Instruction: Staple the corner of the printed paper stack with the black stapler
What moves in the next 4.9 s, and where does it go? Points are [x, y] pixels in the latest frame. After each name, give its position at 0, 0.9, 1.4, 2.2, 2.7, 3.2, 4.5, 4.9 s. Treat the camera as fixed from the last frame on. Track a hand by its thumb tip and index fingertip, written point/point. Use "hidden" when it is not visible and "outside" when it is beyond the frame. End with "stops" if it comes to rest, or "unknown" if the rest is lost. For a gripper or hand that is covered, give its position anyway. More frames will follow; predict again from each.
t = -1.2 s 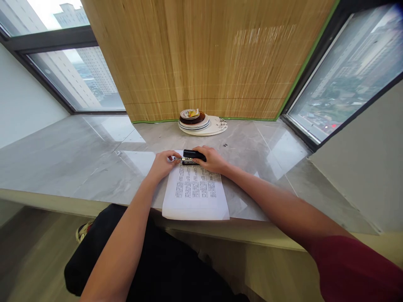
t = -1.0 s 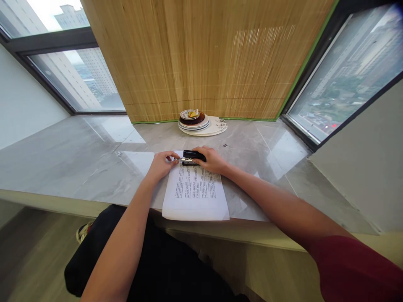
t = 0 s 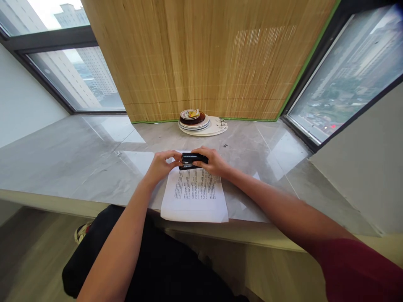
black stapler: [193, 160] [236, 163] [234, 179] [226, 174] [223, 174] [223, 175] [219, 177] [216, 178]
printed paper stack: [194, 190] [192, 182] [190, 180] [193, 180] [192, 181] [192, 181] hidden [192, 181]
left hand: [181, 161]/[182, 158] [200, 183]/[201, 167] [199, 180]/[199, 165] [207, 195]/[213, 176] stops
right hand: [193, 163]/[190, 155] [235, 164]/[230, 157] [235, 183]/[223, 177] [225, 177]/[212, 168] [224, 177]/[209, 168] [224, 177]/[208, 170] [224, 178]/[209, 173] [224, 178]/[210, 176]

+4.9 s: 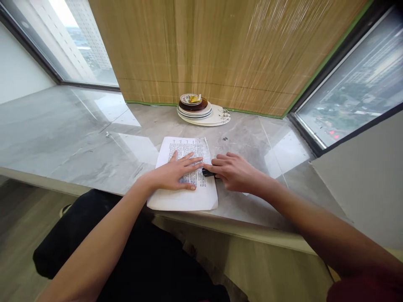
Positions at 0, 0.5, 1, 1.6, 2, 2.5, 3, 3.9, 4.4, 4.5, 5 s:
black stapler: [211, 173] [228, 166] stops
left hand: [196, 191]/[207, 165] [195, 190]/[208, 174] [195, 190]/[205, 177] stops
right hand: [219, 174]/[204, 169] [226, 171]/[219, 162] stops

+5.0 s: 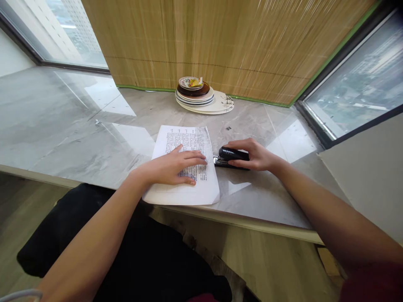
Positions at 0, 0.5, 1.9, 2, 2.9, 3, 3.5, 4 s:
left hand: [196, 184]/[207, 169] [198, 180]/[196, 177] [200, 181]/[203, 149] [200, 183]/[203, 150] [199, 171]/[202, 154] [199, 170]/[202, 157] [200, 170]/[201, 169] [199, 169]/[202, 172]

